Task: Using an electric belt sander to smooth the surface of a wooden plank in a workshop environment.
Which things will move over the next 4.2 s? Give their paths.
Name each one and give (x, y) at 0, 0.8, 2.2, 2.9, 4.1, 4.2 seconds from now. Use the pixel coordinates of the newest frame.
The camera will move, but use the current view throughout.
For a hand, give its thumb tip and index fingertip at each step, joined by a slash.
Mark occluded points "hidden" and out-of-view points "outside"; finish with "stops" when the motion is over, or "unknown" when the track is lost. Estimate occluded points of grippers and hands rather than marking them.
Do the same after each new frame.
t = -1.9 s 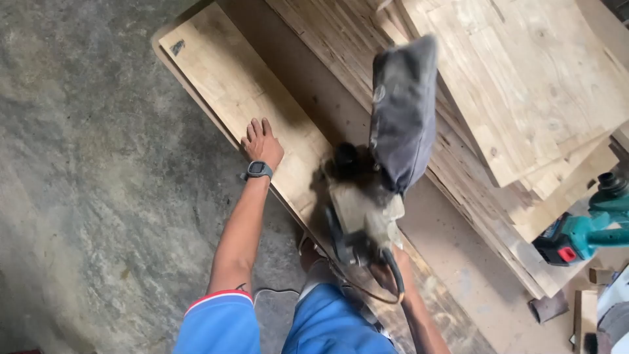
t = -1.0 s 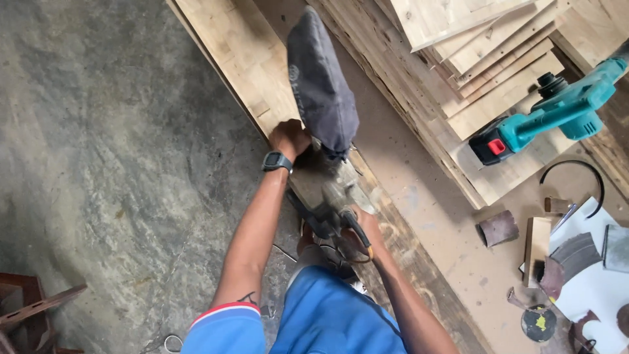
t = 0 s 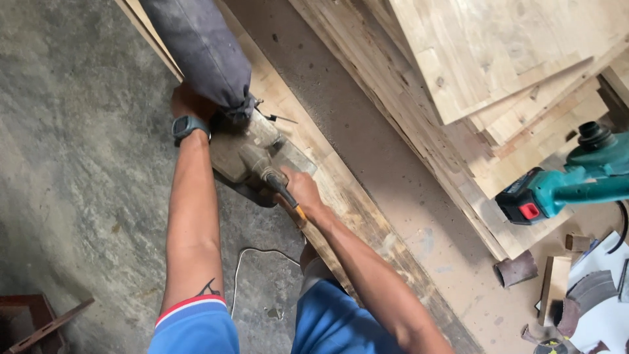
belt sander with grey dust bag: (246, 143) (291, 100) (238, 138) (263, 172) (232, 109) (210, 87)
left hand: (209, 84)/(205, 86) (270, 43)/(261, 44) (201, 74)/(196, 81) (220, 111)/(228, 112) (187, 72)/(178, 58) (146, 131)/(139, 119)
right hand: (273, 191)/(276, 174) (306, 158)/(317, 153) (268, 180)/(268, 168) (288, 225)/(293, 199) (255, 168)/(256, 153) (241, 147)/(240, 129)

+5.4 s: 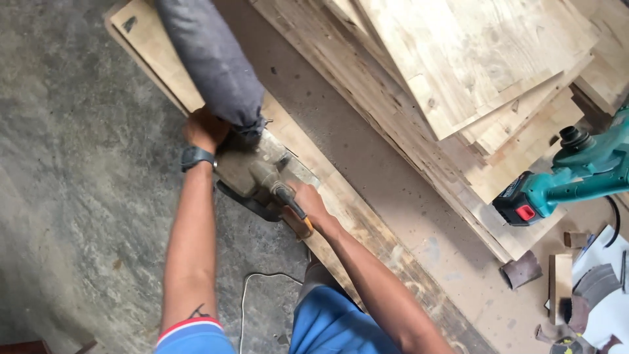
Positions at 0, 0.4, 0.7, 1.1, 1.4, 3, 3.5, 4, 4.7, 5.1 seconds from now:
belt sander with grey dust bag: (252, 160) (236, 144) (239, 124) (259, 106) (274, 99) (338, 179) (277, 118) (257, 92) (301, 151) (332, 179)
left hand: (225, 115)/(217, 111) (200, 98)/(197, 96) (210, 75)/(202, 78) (230, 56)/(222, 56) (252, 51)/(239, 46) (306, 131)/(305, 136) (247, 74)/(237, 76) (233, 62)/(221, 67) (273, 101)/(263, 108) (296, 128)/(297, 131)
right hand: (282, 204)/(283, 191) (264, 186)/(266, 176) (270, 163)/(269, 162) (281, 151)/(289, 150) (293, 149)/(297, 143) (354, 233)/(362, 226) (304, 172)/(306, 159) (286, 144)/(290, 135) (327, 201)/(331, 197) (350, 233)/(356, 225)

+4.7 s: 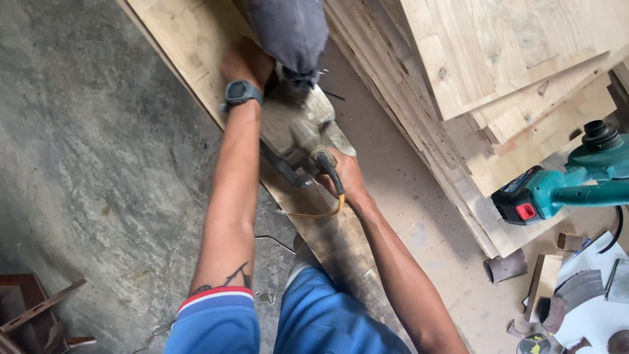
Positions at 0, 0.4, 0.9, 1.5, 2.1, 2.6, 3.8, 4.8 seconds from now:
belt sander with grey dust bag: (295, 113) (326, 149) (316, 141) (276, 146) (242, 154) (256, 145) (317, 137) (313, 128)
left hand: (269, 49)/(258, 57) (293, 86)/(294, 89) (291, 75)/(286, 78) (245, 88)/(240, 90) (206, 91)/(202, 96) (221, 83)/(217, 89) (290, 80)/(286, 82) (236, 194)/(233, 191)
right hand: (317, 172)/(322, 168) (337, 210)/(345, 201) (320, 201)/(330, 193) (298, 202)/(301, 188) (268, 209)/(273, 188) (281, 194)/(283, 180) (330, 198)/(336, 188) (336, 185)/(341, 184)

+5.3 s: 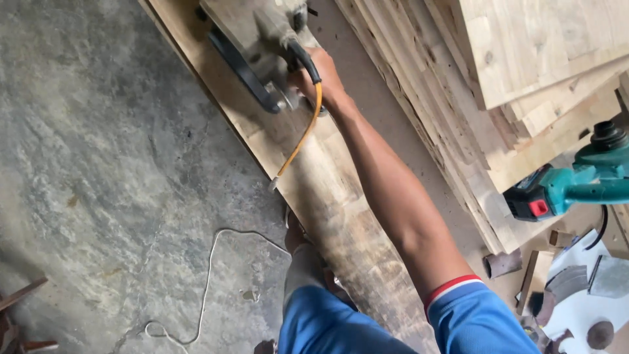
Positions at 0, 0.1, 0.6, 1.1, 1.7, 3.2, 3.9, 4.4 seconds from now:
belt sander with grey dust bag: (258, 20) (243, 6) (231, 1) (306, 92) (354, 184) (279, 203) (343, 177) (364, 192)
right hand: (296, 84)/(303, 80) (282, 68)/(288, 66) (270, 56)/(277, 57) (335, 158)/(341, 149) (366, 252)/(372, 242) (296, 252)/(302, 235) (352, 230)/(349, 223) (363, 254)/(371, 245)

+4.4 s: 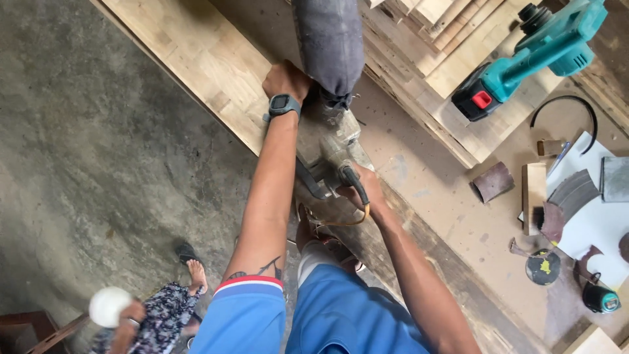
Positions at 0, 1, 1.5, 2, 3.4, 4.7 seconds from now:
belt sander with grey dust bag: (326, 133) (252, 142) (265, 131) (299, 113) (232, 141) (326, 209)
left hand: (303, 77)/(295, 82) (216, 82)/(210, 83) (229, 74)/(226, 78) (267, 62)/(263, 61) (203, 89)/(197, 87) (295, 166)/(286, 152)
right hand: (339, 190)/(345, 181) (274, 187)/(277, 181) (298, 172)/(291, 165) (316, 165)/(321, 152) (259, 186)/(264, 175) (350, 256)/(352, 238)

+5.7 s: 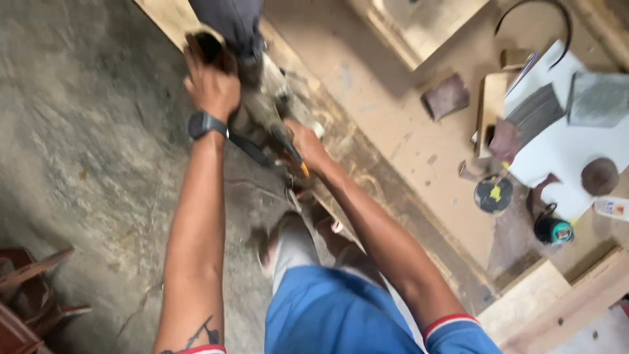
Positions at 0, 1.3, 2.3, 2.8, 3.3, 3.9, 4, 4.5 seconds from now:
belt sander with grey dust bag: (260, 93) (228, 62) (310, 112) (263, 30) (279, 33) (327, 92) (333, 98) (298, 58)
left hand: (228, 51)/(203, 38) (189, 5)/(184, 11) (276, 49)/(275, 53) outside outside (287, 33)/(288, 42) (292, 35)/(293, 43) outside
right hand: (276, 142)/(277, 131) (267, 109)/(266, 104) (329, 161)/(332, 151) (288, 85)/(291, 74) (309, 90)/(318, 83) (350, 148)/(355, 139) (346, 153)/(353, 146) (303, 119)/(308, 105)

